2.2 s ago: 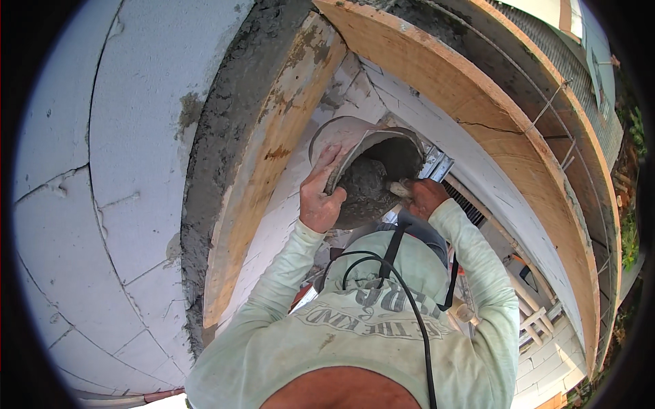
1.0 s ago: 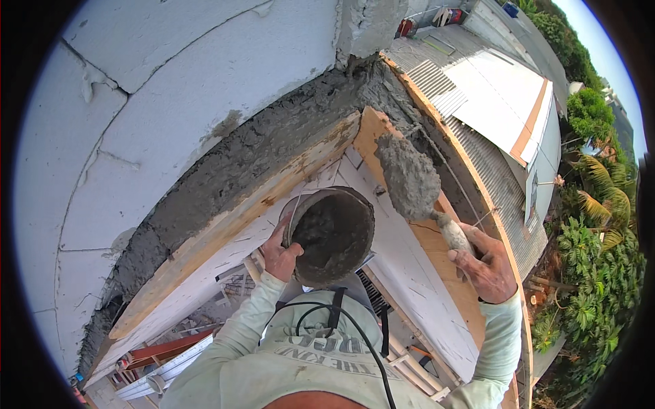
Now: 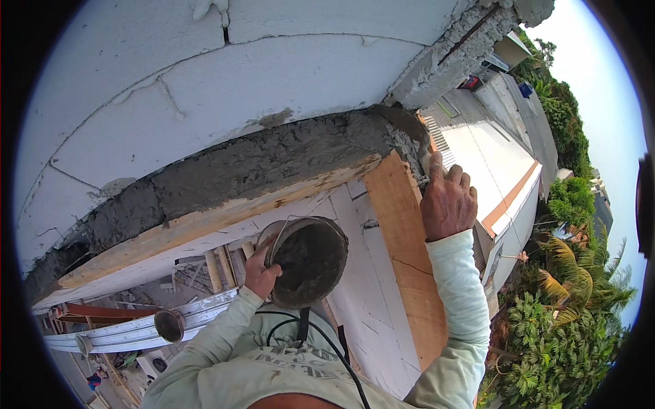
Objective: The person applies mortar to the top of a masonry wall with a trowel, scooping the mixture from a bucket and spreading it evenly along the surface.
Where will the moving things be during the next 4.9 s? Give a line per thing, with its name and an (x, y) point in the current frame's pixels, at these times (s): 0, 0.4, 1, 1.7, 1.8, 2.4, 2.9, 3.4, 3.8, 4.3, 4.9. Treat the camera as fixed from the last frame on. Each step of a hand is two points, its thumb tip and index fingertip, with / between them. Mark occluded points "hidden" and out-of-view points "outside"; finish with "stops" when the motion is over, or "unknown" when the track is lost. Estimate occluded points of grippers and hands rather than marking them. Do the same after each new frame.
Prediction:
mortar bucket with wire handle: (304, 261) (300, 257) (296, 260) (289, 259) (288, 258) (289, 258) (301, 255) (319, 261) (326, 261) (337, 264) (348, 261)
steel trowel with wooden handle: (422, 143) (376, 155) (371, 162) (407, 155) (414, 148) (428, 146) (447, 154) (355, 263) (330, 268) (348, 259) (371, 260)
left hand: (276, 268)/(277, 236) (273, 265)/(273, 232) (267, 267)/(266, 233) (260, 268)/(259, 236) (259, 267)/(259, 236) (255, 264)/(257, 241) (264, 264)/(268, 236) (284, 265)/(286, 230) (286, 267)/(289, 234) (295, 268)/(299, 239) (308, 272)/(319, 229)
right hand: (435, 179)/(436, 152) (401, 200)/(405, 169) (380, 198)/(380, 181) (430, 177)/(433, 167) (441, 165)/(441, 149) (443, 165)/(448, 157) (465, 184)/(469, 165) (381, 298)/(382, 275) (356, 291)/(354, 269) (364, 287)/(367, 266) (381, 278)/(385, 266)

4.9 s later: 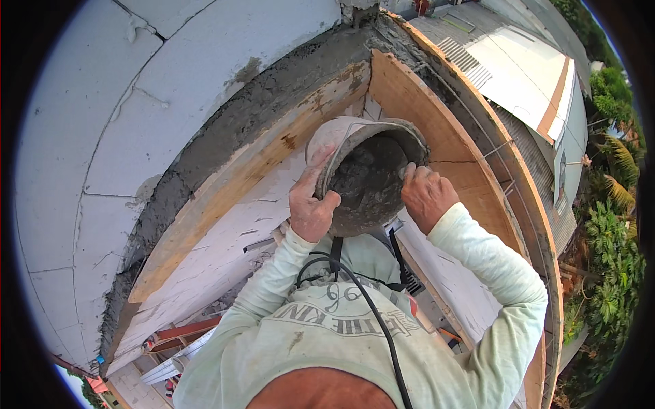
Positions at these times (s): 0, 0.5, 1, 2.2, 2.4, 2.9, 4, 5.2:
mortar bucket with wire handle: (368, 172) (360, 168) (363, 162) (361, 158) (358, 160) (357, 160) (353, 167) (360, 169)
steel trowel with wooden handle: (402, 169) (361, 194) (364, 189) (442, 54) (450, 39) (425, 56) (430, 143) (388, 143)
left hand: (330, 195)/(326, 148) (321, 196)/(319, 146) (316, 188)/(311, 151) (319, 187)/(311, 150) (319, 187)/(310, 149) (317, 185)/(311, 150) (315, 189)/(309, 152) (314, 196)/(311, 162)
right hand: (419, 186)/(419, 171) (392, 214)/(389, 196) (400, 218)/(393, 192) (471, 94)/(474, 66) (476, 75)/(474, 53) (455, 75)/(446, 68) (481, 196)/(472, 151) (415, 185)/(411, 154)

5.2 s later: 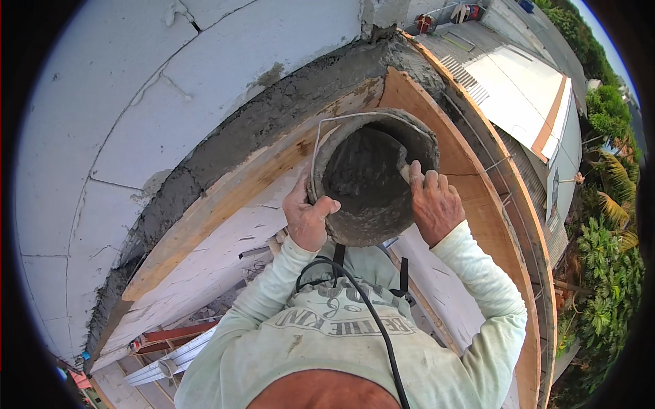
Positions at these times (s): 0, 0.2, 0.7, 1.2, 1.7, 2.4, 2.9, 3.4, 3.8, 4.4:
mortar bucket with wire handle: (374, 177) (370, 177) (372, 176) (377, 170) (373, 174) (379, 170) (379, 169) (382, 164) (380, 163) (374, 166)
steel trowel with wooden handle: (397, 155) (378, 196) (387, 194) (399, 178) (387, 189) (405, 160) (406, 179) (371, 197) (383, 194) (473, 131)
left hand: (329, 200)/(327, 168) (326, 201)/(322, 163) (326, 201)/(324, 166) (341, 196)/(328, 153) (347, 199)/(335, 155) (343, 199)/(333, 154) (351, 203)/(350, 162) (343, 203)/(334, 153) (335, 194)/(328, 157) (336, 198)/(323, 157)
right hand: (420, 195)/(418, 166) (410, 219)/(403, 192) (420, 218)/(411, 191) (424, 208)/(422, 180) (411, 219)/(408, 193) (420, 195)/(422, 171) (424, 197)/(426, 189) (396, 224)/(391, 206) (418, 232)/(412, 214) (507, 172)/(500, 159)

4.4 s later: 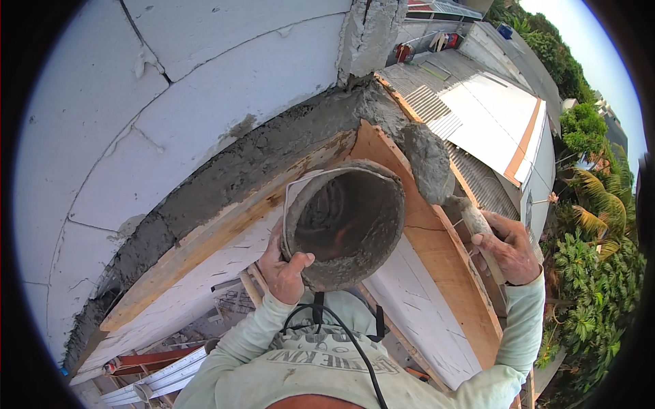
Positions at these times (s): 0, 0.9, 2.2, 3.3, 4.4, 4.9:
mortar bucket with wire handle: (343, 224) (337, 229) (327, 233) (327, 237) (317, 240) (316, 242)
steel trowel with wooden handle: (443, 191) (419, 110) (410, 89) (407, 106) (432, 124) (435, 144)
left hand: (305, 256)/(293, 213) (307, 260)/(295, 220) (300, 261)/(287, 222) (297, 263)/(285, 224) (286, 263)/(279, 227) (283, 263)/(280, 233)
right hand: (473, 234)/(468, 217) (443, 144)/(440, 118) (433, 124)/(428, 96) (429, 123)/(427, 107) (457, 165)/(451, 140) (464, 184)/(453, 156)

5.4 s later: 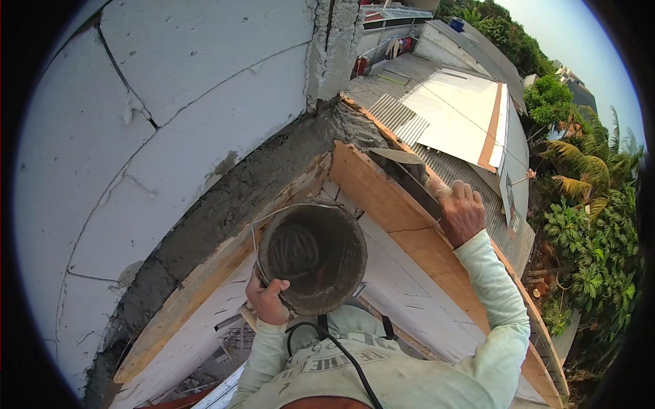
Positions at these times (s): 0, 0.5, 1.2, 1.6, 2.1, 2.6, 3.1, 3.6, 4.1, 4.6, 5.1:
mortar bucket with wire handle: (312, 257) (315, 257) (320, 264) (318, 264) (308, 269) (309, 269) (310, 275) (311, 274) (307, 276) (302, 280) (302, 274)
steel trowel with wooden handle: (416, 164) (410, 153) (413, 142) (380, 117) (321, 141) (359, 150) (306, 161) (313, 164) (312, 164) (244, 239) (277, 192)
left hand: (280, 282)/(276, 255) (281, 280)/(277, 253) (290, 286)/(282, 260) (291, 286)/(284, 259) (283, 288)/(273, 259) (285, 288)/(276, 258) (292, 293)/(282, 263) (288, 289)/(279, 263) (292, 291)/(279, 263) (288, 287)/(275, 258) (289, 286)/(278, 262)
right hand: (445, 195)/(433, 176) (440, 184)/(427, 164) (441, 171)/(431, 150) (409, 142)/(400, 119) (359, 166)/(350, 139) (375, 193)/(378, 161) (328, 205)/(331, 170) (339, 207)/(338, 171) (334, 187)/(335, 173) (279, 275)/(272, 256) (292, 218)/(294, 212)

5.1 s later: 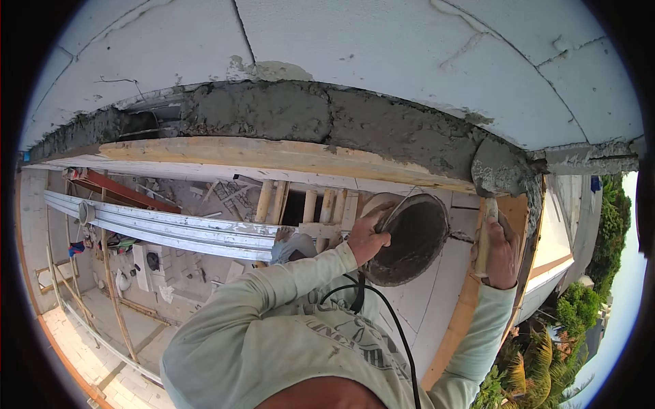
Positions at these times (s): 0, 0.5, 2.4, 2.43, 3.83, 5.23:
mortar bucket with wire handle: (404, 238) (382, 235) (421, 253) (421, 253) (412, 262) (386, 240)
steel trowel with wooden handle: (492, 188) (370, 156) (409, 256) (407, 259) (376, 264) (532, 252)
left hand: (385, 236)/(393, 208) (372, 230)/(376, 197) (400, 241)/(415, 218) (401, 239)/(414, 218) (380, 250)/(410, 238) (359, 229)/(378, 203)
right hand: (488, 219)/(479, 209) (400, 212)/(399, 190) (406, 286)/(418, 269) (401, 290)/(414, 272) (371, 287)/(374, 275) (523, 287)/(534, 268)

